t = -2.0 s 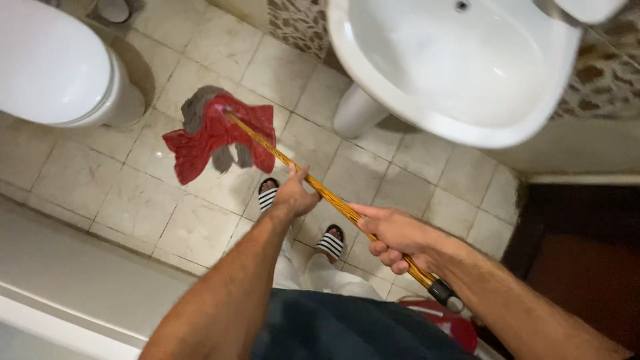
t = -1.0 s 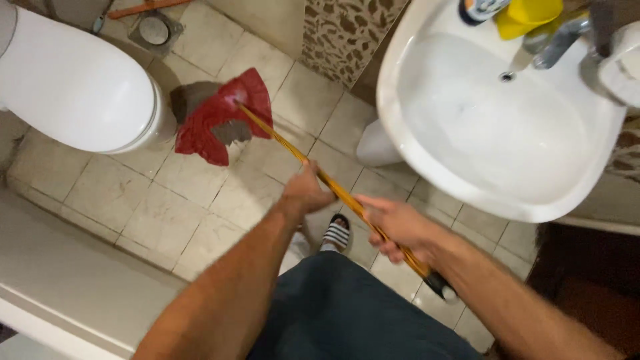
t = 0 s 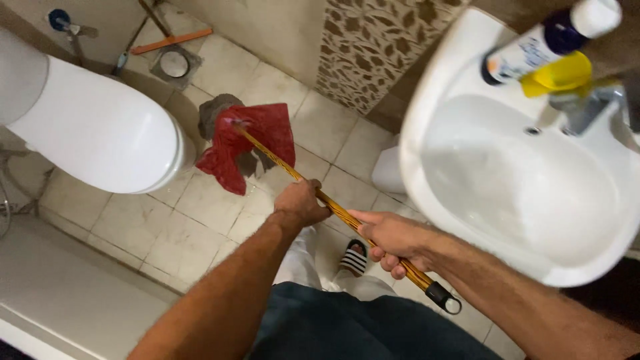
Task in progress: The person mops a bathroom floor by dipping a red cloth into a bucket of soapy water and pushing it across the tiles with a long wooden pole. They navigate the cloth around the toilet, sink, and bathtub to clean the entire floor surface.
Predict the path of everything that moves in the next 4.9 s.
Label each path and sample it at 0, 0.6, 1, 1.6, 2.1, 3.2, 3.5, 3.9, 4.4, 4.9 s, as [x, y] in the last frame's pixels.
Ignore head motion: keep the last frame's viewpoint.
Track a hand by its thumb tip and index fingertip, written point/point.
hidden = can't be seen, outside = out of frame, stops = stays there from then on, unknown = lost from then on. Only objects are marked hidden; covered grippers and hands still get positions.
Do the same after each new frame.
mop with wooden pole and red-grey cloth head: [280, 162] [222, 128] [280, 162] [339, 187] [274, 115] [337, 194] [377, 245] [365, 265] [281, 207] [260, 201]
left hand: [330, 210]/[317, 190] [270, 173]/[251, 145] [331, 213]/[302, 177] [374, 246]/[348, 199] [314, 172]/[295, 138] [378, 252]/[355, 207] [423, 317]/[397, 265] [401, 317]/[398, 298] [325, 244]/[314, 236] [308, 206]/[276, 200]
right hand: [365, 226]/[350, 213] [286, 174]/[278, 166] [361, 229]/[348, 216] [414, 276]/[399, 257] [328, 180]/[322, 168] [419, 291]/[404, 274] outside/[456, 341] outside/[470, 358] [366, 290]/[355, 270] [329, 288]/[323, 254]

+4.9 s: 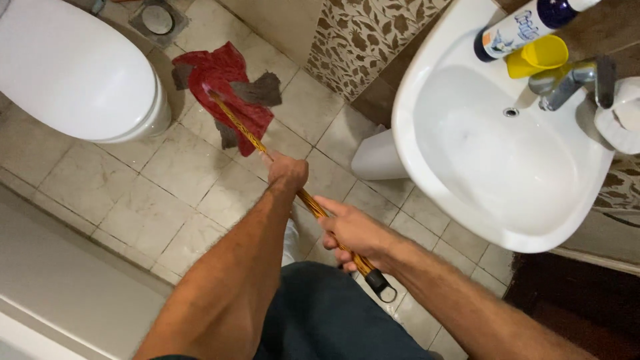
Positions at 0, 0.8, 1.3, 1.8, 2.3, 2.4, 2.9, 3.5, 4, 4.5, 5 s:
mop with wooden pole and red-grey cloth head: [255, 142] [389, 266] [388, 300] [319, 260] [274, 235] [284, 243] [400, 308] outside [376, 334] [343, 336] outside
left hand: [300, 162]/[267, 153] [390, 244]/[375, 251] [384, 255]/[365, 259] [336, 233]/[314, 237] [307, 235]/[284, 235] [317, 244]/[294, 243] [430, 314]/[394, 297] outside [417, 338]/[380, 319] [367, 333]/[334, 315] outside/[444, 358]
right hand: [326, 224]/[320, 197] outside outside [425, 354]/[401, 325] [361, 312]/[343, 289] [374, 323]/[358, 298] outside outside outside outside outside

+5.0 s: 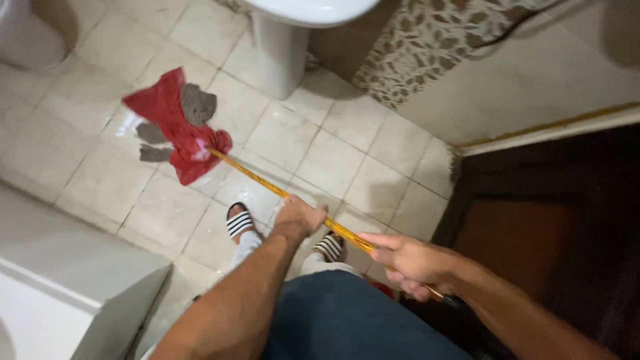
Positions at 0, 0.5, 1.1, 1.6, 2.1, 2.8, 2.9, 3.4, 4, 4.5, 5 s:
mop with wooden pole and red-grey cloth head: [264, 182] [336, 208] [240, 167] [197, 159] [330, 175] [363, 195] [338, 201] [249, 262] [319, 223] [425, 153] [418, 191]
left hand: [325, 206]/[290, 203] [407, 241]/[377, 250] [312, 185]/[281, 186] [260, 171]/[234, 171] [387, 189]/[355, 190] [428, 183]/[414, 196] [401, 185]/[392, 196] [300, 225]/[301, 228] [359, 198]/[351, 192] [485, 138]/[473, 140] [470, 158]/[461, 171]
right hand: [378, 252]/[360, 234] [479, 298]/[455, 277] [364, 216]/[348, 204] [297, 191]/[284, 179] [466, 210]/[441, 199] [540, 195]/[505, 189] [510, 187]/[475, 185] [370, 195]/[353, 201] [450, 175]/[424, 174] [603, 133]/[570, 131] [602, 136]/[559, 144]

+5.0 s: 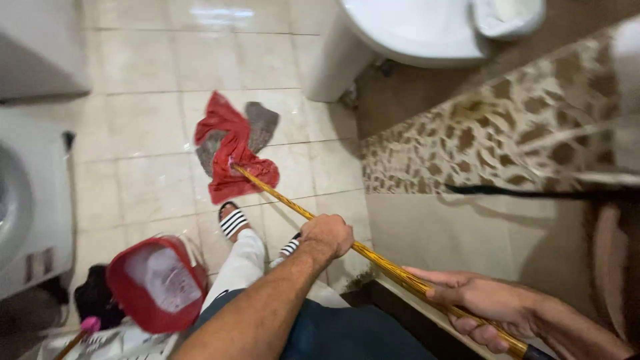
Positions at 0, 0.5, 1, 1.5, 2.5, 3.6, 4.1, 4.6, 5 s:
mop with wooden pole and red-grey cloth head: [288, 202] [164, 180] [89, 168] [61, 85] outside outside outside outside [124, 3]
left hand: [350, 228]/[337, 236] [244, 186]/[239, 196] [169, 151]/[179, 154] [155, 66]/[141, 58] outside outside outside outside/[150, 14] outside
right hand: [436, 292]/[410, 276] [314, 216]/[296, 208] [228, 133]/[226, 132] outside outside outside outside outside outside

